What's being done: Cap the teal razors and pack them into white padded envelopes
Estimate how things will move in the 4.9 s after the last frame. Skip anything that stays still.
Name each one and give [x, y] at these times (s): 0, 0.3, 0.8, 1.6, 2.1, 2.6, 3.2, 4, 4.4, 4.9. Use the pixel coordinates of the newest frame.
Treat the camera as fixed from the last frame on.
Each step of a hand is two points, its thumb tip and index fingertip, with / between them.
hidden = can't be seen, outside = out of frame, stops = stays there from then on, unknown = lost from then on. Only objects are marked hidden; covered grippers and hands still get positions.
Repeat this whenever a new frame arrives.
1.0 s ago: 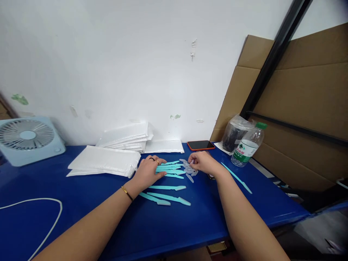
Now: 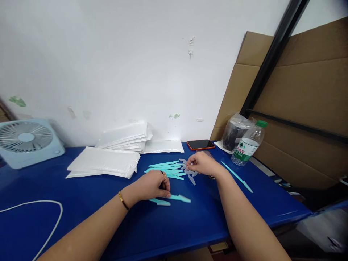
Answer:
bunch of teal razors: [169, 170] [169, 170] [169, 170] [169, 170] [173, 180] [166, 187] stops
teal razor: [158, 202] [158, 202] [158, 202] [170, 177] hidden hidden hidden hidden hidden hidden
teal razor: [174, 197] [173, 185] hidden hidden hidden hidden hidden hidden hidden hidden
teal razor: hidden hidden hidden hidden hidden hidden hidden hidden [170, 176] [168, 168]
left hand: [171, 196]/[168, 193] [171, 187]/[167, 186] [165, 170]/[162, 167] [164, 178]/[162, 178] [174, 195]/[176, 174] [160, 167]/[162, 164] [155, 165]/[157, 167] [156, 163]/[157, 165] [165, 177]/[163, 178] [162, 169]/[160, 172]
right hand: [188, 169]/[188, 170] [186, 190]/[186, 182] [190, 167]/[191, 167] [188, 180]/[190, 180] [182, 159]/[182, 159] [184, 155]/[182, 153] [183, 153]/[183, 153] [179, 156]/[179, 159] [187, 164]/[187, 164] [185, 164]/[186, 163]

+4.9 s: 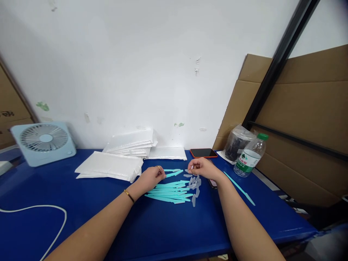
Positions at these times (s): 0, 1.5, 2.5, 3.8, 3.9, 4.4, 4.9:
clear razor cap: [188, 171] [179, 168] hidden hidden hidden hidden hidden
left hand: [166, 175]/[164, 178] [163, 169]/[161, 174] [166, 179]/[165, 180] [162, 177]/[166, 178] [164, 176]/[168, 177] [168, 183]/[167, 183] [164, 178]/[163, 179]
right hand: [189, 172]/[189, 171] [185, 167]/[180, 167] [191, 177]/[188, 176] [181, 175]/[177, 175] [179, 175]/[175, 176] [199, 173]/[195, 172] [188, 177]/[187, 176]

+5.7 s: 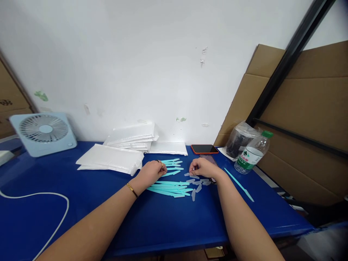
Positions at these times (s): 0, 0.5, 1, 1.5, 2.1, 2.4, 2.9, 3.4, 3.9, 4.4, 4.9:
clear razor cap: hidden hidden hidden hidden [189, 181] [189, 181] [189, 176] [180, 172] hidden hidden hidden
left hand: [165, 173]/[165, 176] [166, 174]/[167, 175] [165, 172]/[166, 172] [170, 178]/[169, 176] [166, 174]/[165, 175] [167, 171]/[167, 171] [167, 176]/[165, 178] [167, 172]/[165, 173] [167, 182]/[166, 182] [166, 175]/[164, 179] [166, 174]/[164, 177]
right hand: [191, 175]/[190, 174] [186, 171]/[185, 172] [185, 172]/[184, 172] [191, 174]/[190, 171] [188, 173]/[187, 173] [182, 172]/[180, 171] [192, 176]/[191, 177] [183, 174]/[181, 173] [195, 182]/[195, 179] [187, 175]/[186, 175] [187, 177]/[186, 176]

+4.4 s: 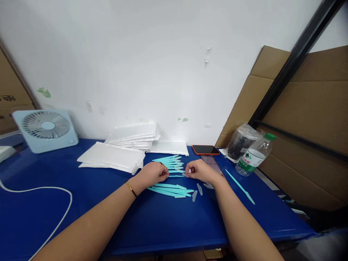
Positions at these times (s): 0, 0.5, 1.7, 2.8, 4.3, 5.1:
left hand: [167, 175]/[165, 178] [167, 174]/[165, 177] [169, 178]/[167, 178] [167, 179]/[166, 179] [166, 178]/[165, 179] [171, 185]/[170, 185]
right hand: [188, 176]/[187, 176] [188, 177]/[187, 177] [186, 177]/[182, 177] [191, 175]/[184, 173] [191, 177]/[188, 179] [196, 198]/[194, 193]

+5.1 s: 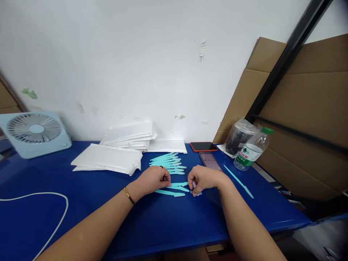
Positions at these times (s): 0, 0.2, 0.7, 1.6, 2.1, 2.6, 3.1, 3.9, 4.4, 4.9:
teal razor: [176, 184] [175, 177] [173, 173] hidden hidden hidden hidden hidden hidden hidden
teal razor: [177, 188] [177, 188] [177, 188] [177, 188] [172, 180] [174, 176] [174, 175] [174, 174] hidden hidden
teal razor: [169, 193] [169, 193] [169, 193] [169, 193] [169, 193] [169, 193] [169, 193] [169, 193] [171, 194] [172, 168]
clear razor cap: [196, 193] [193, 187] [188, 163] hidden hidden hidden hidden hidden hidden hidden
clear razor cap: hidden hidden [206, 179] [206, 178] [189, 179] [187, 177] [185, 175] [181, 174] hidden hidden
clear razor cap: hidden hidden [208, 184] [208, 184] [208, 184] [208, 184] [208, 184] [208, 184] [208, 185] [183, 168]
left hand: [170, 185]/[169, 184] [168, 178]/[167, 178] [167, 169]/[165, 174] [164, 166]/[163, 167] [168, 179]/[166, 179] [167, 175]/[165, 176] [167, 175]/[165, 175] [169, 174]/[167, 174] [170, 197]/[170, 188] [168, 168]/[166, 174]
right hand: [196, 196]/[194, 191] [195, 189]/[194, 187] [191, 161]/[191, 160] [202, 173]/[203, 171] [192, 181]/[192, 180] [188, 180]/[188, 178] [188, 178]/[188, 177] [185, 175]/[183, 175] [214, 187]/[208, 181] [188, 169]/[188, 170]

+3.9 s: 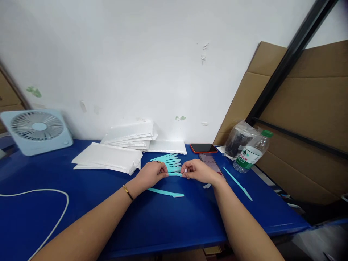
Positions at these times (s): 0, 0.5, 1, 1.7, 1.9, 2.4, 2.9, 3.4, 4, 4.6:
bunch of teal razors: [170, 163] [170, 163] [170, 163] [170, 163] [170, 163] [170, 166] [176, 165] [177, 169] [179, 175] [182, 177]
teal razor: [166, 193] [170, 194] [172, 168] [172, 169] [171, 171] hidden hidden hidden hidden hidden
clear razor cap: [207, 186] [208, 186] [183, 168] [181, 166] [176, 170] hidden hidden hidden hidden hidden
left hand: [169, 174]/[166, 174] [169, 197]/[170, 188] [168, 169]/[166, 174] [167, 169]/[166, 179] [168, 170]/[167, 180] [168, 180]/[161, 154] [163, 173]/[166, 159] [169, 166]/[172, 163] [175, 181]/[173, 175] [188, 173]/[186, 174]
right hand: [184, 176]/[182, 175] [213, 188]/[207, 183] [188, 169]/[188, 171] [184, 166]/[183, 170] [179, 170]/[177, 174] [185, 170]/[182, 165] [184, 181]/[180, 157] [178, 178]/[176, 156] [181, 179]/[177, 174] [179, 155]/[173, 162]

